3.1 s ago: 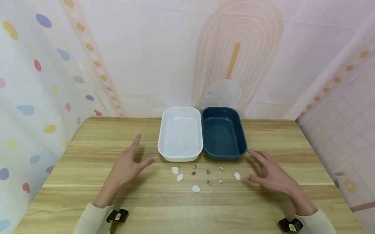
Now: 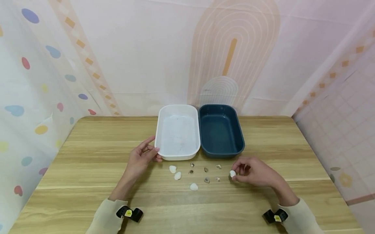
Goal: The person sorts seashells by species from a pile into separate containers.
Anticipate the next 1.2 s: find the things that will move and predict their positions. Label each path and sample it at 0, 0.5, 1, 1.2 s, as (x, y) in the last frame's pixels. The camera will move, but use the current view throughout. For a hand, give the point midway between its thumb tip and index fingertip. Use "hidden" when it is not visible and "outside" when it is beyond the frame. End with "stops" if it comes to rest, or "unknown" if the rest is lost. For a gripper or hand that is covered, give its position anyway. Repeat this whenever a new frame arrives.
white clam shell: (233, 174) (232, 162) (235, 147) (235, 143)
right hand: (223, 175) (224, 164) (227, 150) (227, 145)

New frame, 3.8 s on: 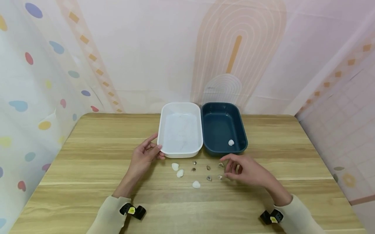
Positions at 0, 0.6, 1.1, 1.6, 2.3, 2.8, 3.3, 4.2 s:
small cream spiral shell: (220, 177) (220, 177) (221, 177) (222, 178) (221, 178) (220, 176) (217, 168) (207, 149)
right hand: (212, 169) (211, 177) (212, 178) (212, 178) (211, 178) (211, 176) (208, 169) (199, 151)

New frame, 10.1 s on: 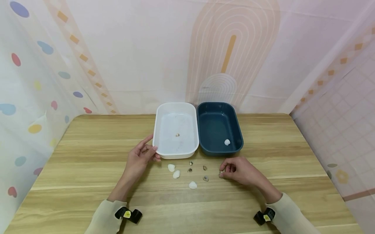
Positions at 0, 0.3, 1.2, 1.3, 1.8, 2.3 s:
small tan spiral shell: (221, 173) (221, 173) (216, 171) (215, 169) (209, 159) (202, 147)
right hand: (212, 173) (212, 174) (208, 171) (207, 169) (201, 159) (194, 148)

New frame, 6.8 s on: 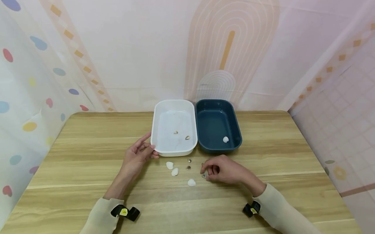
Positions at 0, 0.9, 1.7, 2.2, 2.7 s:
small grey spiral shell: hidden (206, 176) (204, 174) (199, 165) (195, 152)

